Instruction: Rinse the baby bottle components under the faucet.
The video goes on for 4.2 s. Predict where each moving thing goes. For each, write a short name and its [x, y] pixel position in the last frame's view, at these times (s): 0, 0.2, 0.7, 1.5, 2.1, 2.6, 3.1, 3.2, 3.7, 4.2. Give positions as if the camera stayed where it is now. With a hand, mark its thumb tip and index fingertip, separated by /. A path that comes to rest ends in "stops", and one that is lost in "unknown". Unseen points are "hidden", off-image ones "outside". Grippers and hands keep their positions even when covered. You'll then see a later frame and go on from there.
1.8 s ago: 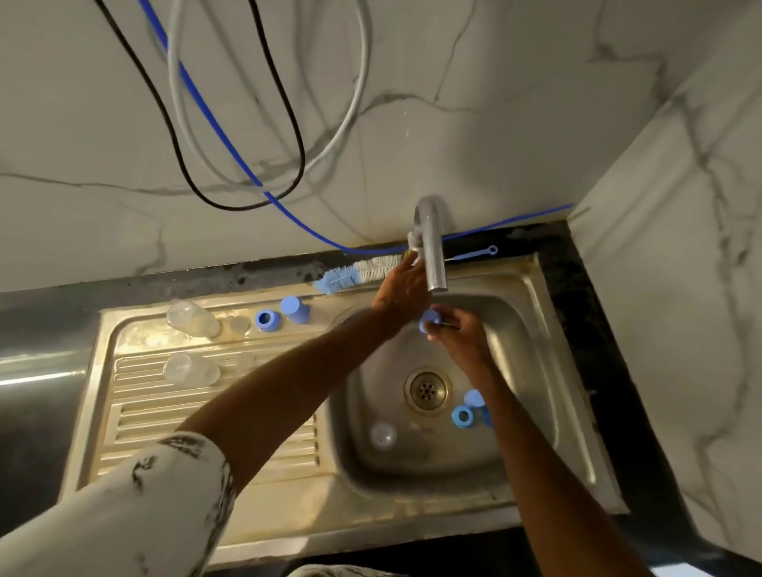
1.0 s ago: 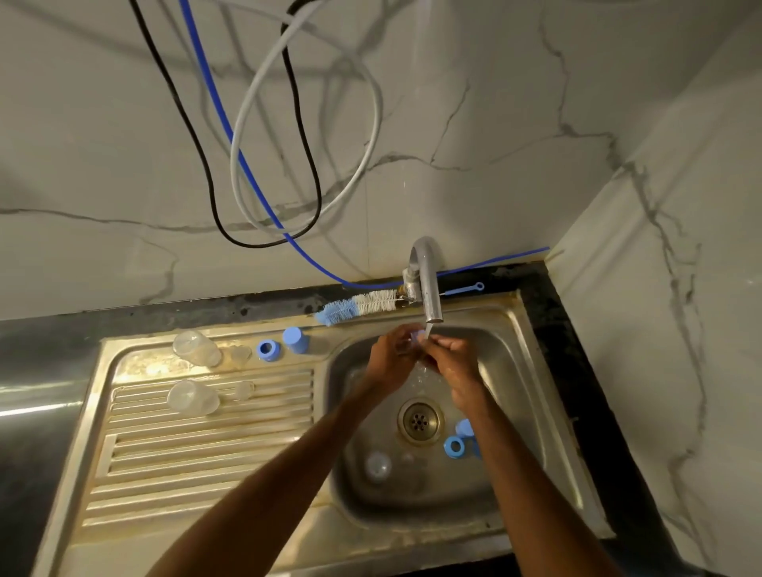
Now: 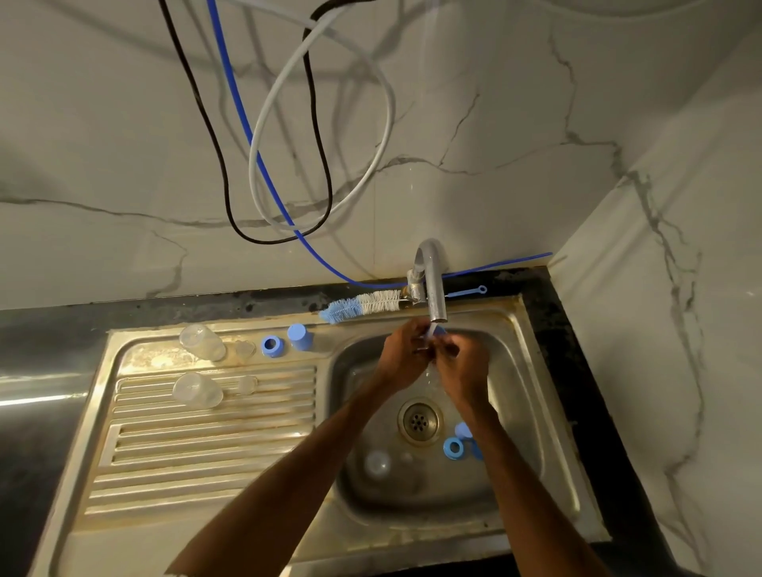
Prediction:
blue bottle collar ring: [433, 333] [428, 339] [430, 328] [429, 341] [436, 333] [401, 357] [305, 383] [285, 382] [275, 374] [276, 373]
left hand: [433, 349]/[434, 332] [427, 333]/[412, 305] [412, 331]/[404, 299] [413, 326]/[412, 304] [428, 327]/[423, 299] [360, 366]/[368, 355] [267, 424]/[269, 409] [257, 428]/[263, 410] [254, 423]/[259, 408] [380, 417]/[383, 402]
right hand: [431, 340]/[431, 347] [425, 338]/[428, 344] [424, 328]/[429, 336] [419, 342]/[425, 333] [415, 343]/[429, 332] [396, 370]/[394, 358] [297, 397]/[307, 377] [279, 394]/[288, 376] [270, 392]/[283, 356] [410, 410]/[412, 396]

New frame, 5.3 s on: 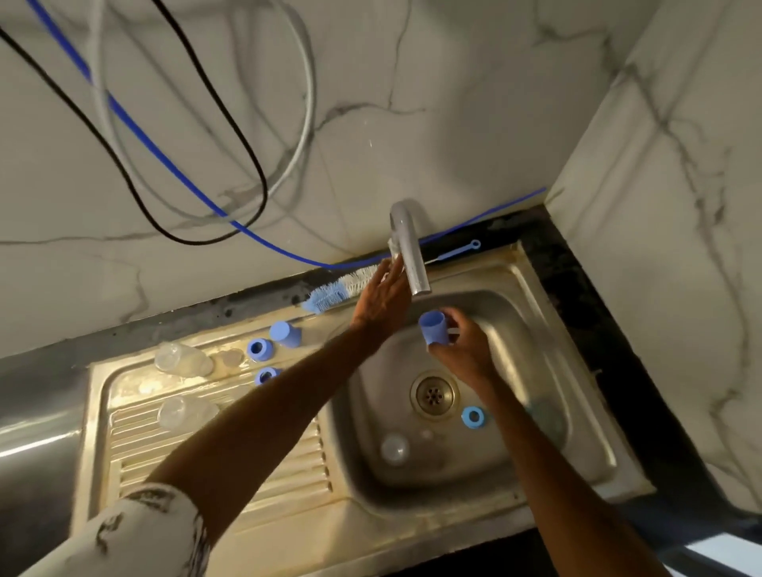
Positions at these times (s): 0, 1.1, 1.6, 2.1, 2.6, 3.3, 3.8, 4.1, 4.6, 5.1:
light blue bottle cap: [435, 328] [418, 304] [408, 307] [418, 312] [417, 308] [422, 318] [416, 304] [423, 304] [432, 309] [387, 347]
left hand: [394, 305]/[407, 277] [414, 344]/[400, 311] [411, 307]/[411, 296] [408, 344]/[409, 325] [408, 335]/[406, 318] [417, 323]/[421, 305] [399, 280]/[408, 273] [397, 279]/[402, 265] [410, 280]/[415, 272] [341, 366]/[352, 359]
right hand: [427, 340]/[434, 316] [407, 318]/[422, 290] [423, 306]/[408, 315] [400, 328]/[420, 300] [400, 321]/[418, 293] [426, 308]/[416, 317] [412, 301]/[405, 297] [427, 293]/[414, 293] [430, 288]/[417, 304] [374, 328]/[379, 345]

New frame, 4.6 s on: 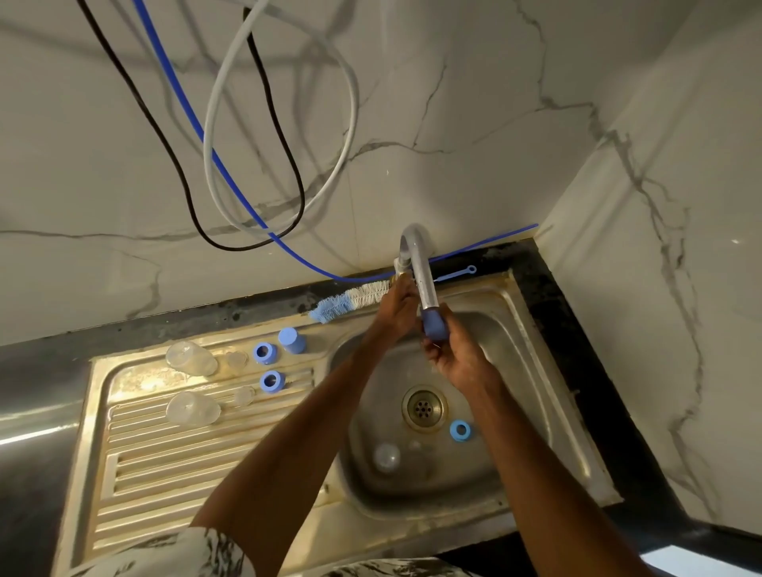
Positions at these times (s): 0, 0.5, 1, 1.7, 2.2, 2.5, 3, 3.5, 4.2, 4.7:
light blue bottle cap: [435, 325] [397, 356] [323, 392] [300, 371] stops
clear baby bottle: [386, 457] [386, 457] [386, 457] [386, 457] [386, 457] [386, 457] [386, 457] [385, 450] [385, 441] [447, 346]
left hand: [415, 297]/[420, 290] [348, 373]/[359, 367] [282, 429]/[281, 420] [280, 424]/[278, 413] [285, 426]/[283, 414] [282, 427]/[283, 413] [357, 423]/[361, 406] [406, 429]/[409, 416] [379, 439]/[377, 420] [422, 326]/[408, 285]
right hand: [435, 306]/[421, 320] [387, 337]/[387, 354] [310, 403]/[329, 392] [294, 387]/[304, 358] [294, 390]/[301, 360] [296, 397]/[308, 353] [386, 399]/[386, 381] [432, 416]/[433, 399] [380, 459]/[382, 435] [457, 346]/[443, 341]

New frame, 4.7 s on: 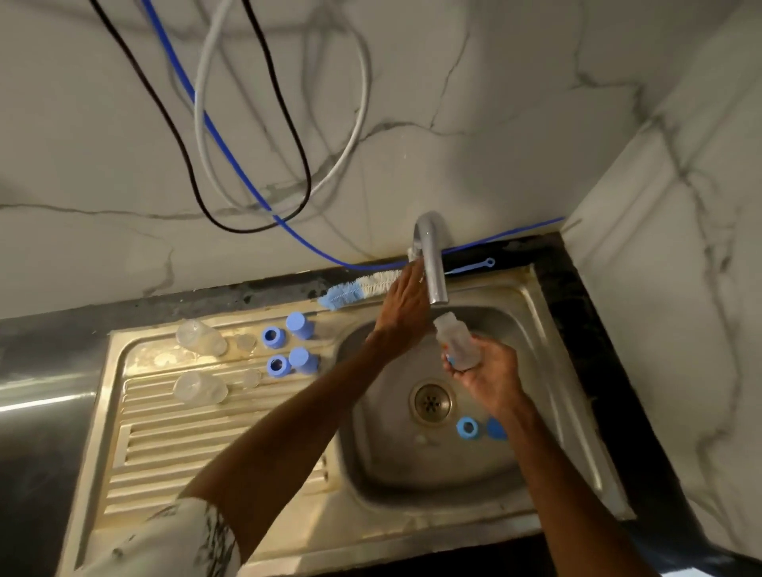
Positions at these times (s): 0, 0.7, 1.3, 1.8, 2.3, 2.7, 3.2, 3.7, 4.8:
clear baby bottle: [457, 341] [432, 322] [422, 321] [417, 339] [423, 324] [430, 332] [427, 326] [420, 326] [414, 345]
left hand: [432, 320]/[420, 275] [405, 301]/[421, 282] [411, 296]/[425, 280] [407, 313]/[423, 276] [402, 301]/[423, 279] [402, 298]/[426, 275] [408, 308]/[425, 279] [411, 312]/[426, 281] [410, 304]/[421, 288]
right hand: [467, 342]/[453, 336] [418, 337]/[433, 308] [411, 334]/[429, 308] [420, 323]/[404, 342] [415, 337]/[429, 311] [420, 340]/[440, 311] [435, 316]/[412, 334] [414, 332]/[434, 306] [417, 329]/[434, 325]

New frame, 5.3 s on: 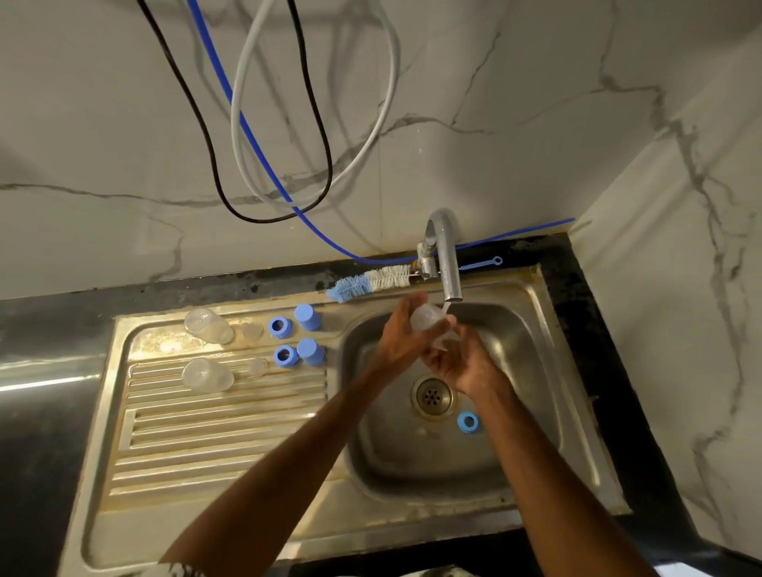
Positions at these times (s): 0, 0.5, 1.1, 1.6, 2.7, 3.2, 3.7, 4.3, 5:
clear baby bottle: [431, 324] [452, 321] [454, 325] [456, 327] [441, 330] [397, 353] [263, 405] [205, 417] [275, 395]
left hand: [452, 321]/[429, 299] [472, 324]/[450, 303] [465, 310]/[463, 308] [463, 311]/[447, 313] [425, 292]/[431, 268] [355, 363]/[365, 353] [277, 436]/[258, 405] [226, 432]/[198, 410] [279, 420]/[267, 385]
right hand: [441, 317]/[425, 331] [451, 319]/[428, 326] [446, 325]/[449, 347] [456, 309]/[451, 334] [431, 333]/[436, 323] [394, 377]/[405, 351] [241, 437]/[259, 391] [269, 417]/[274, 405] [329, 400]/[335, 387]

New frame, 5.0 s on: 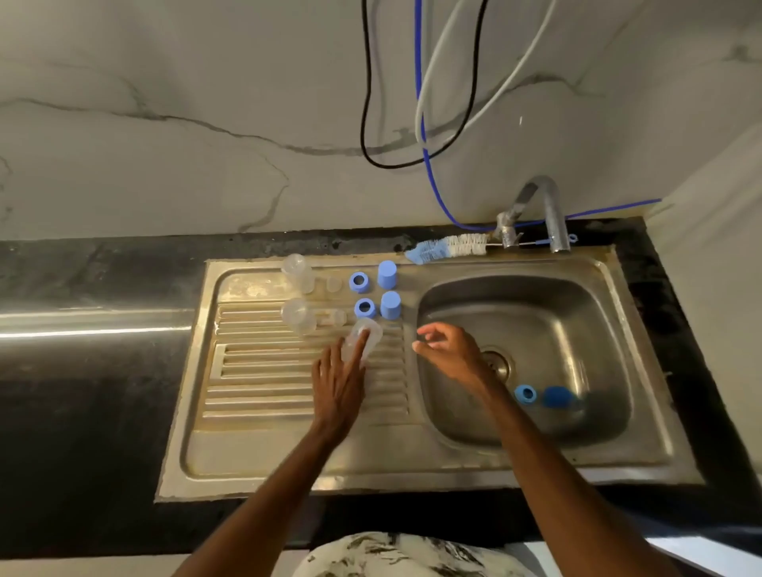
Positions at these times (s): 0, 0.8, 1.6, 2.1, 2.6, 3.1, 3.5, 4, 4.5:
clear baby bottle: [362, 340] [304, 352] stops
clear bottle nipple: hidden hidden hidden hidden [520, 313] [529, 284] stops
left hand: [363, 365]/[356, 330] [325, 363]/[298, 348] [404, 412]/[399, 394] [479, 372]/[478, 359] [507, 274]/[520, 257] [504, 276]/[513, 246] [523, 278]/[530, 280] [530, 274]/[534, 282] [528, 290]/[528, 285]
right hand: [416, 348]/[420, 337] [382, 365]/[381, 362] [465, 384]/[455, 377] [474, 398]/[474, 396] [513, 319]/[517, 309] [521, 284]/[525, 270] [531, 275]/[530, 275] [532, 274]/[527, 275] [529, 276]/[533, 280]

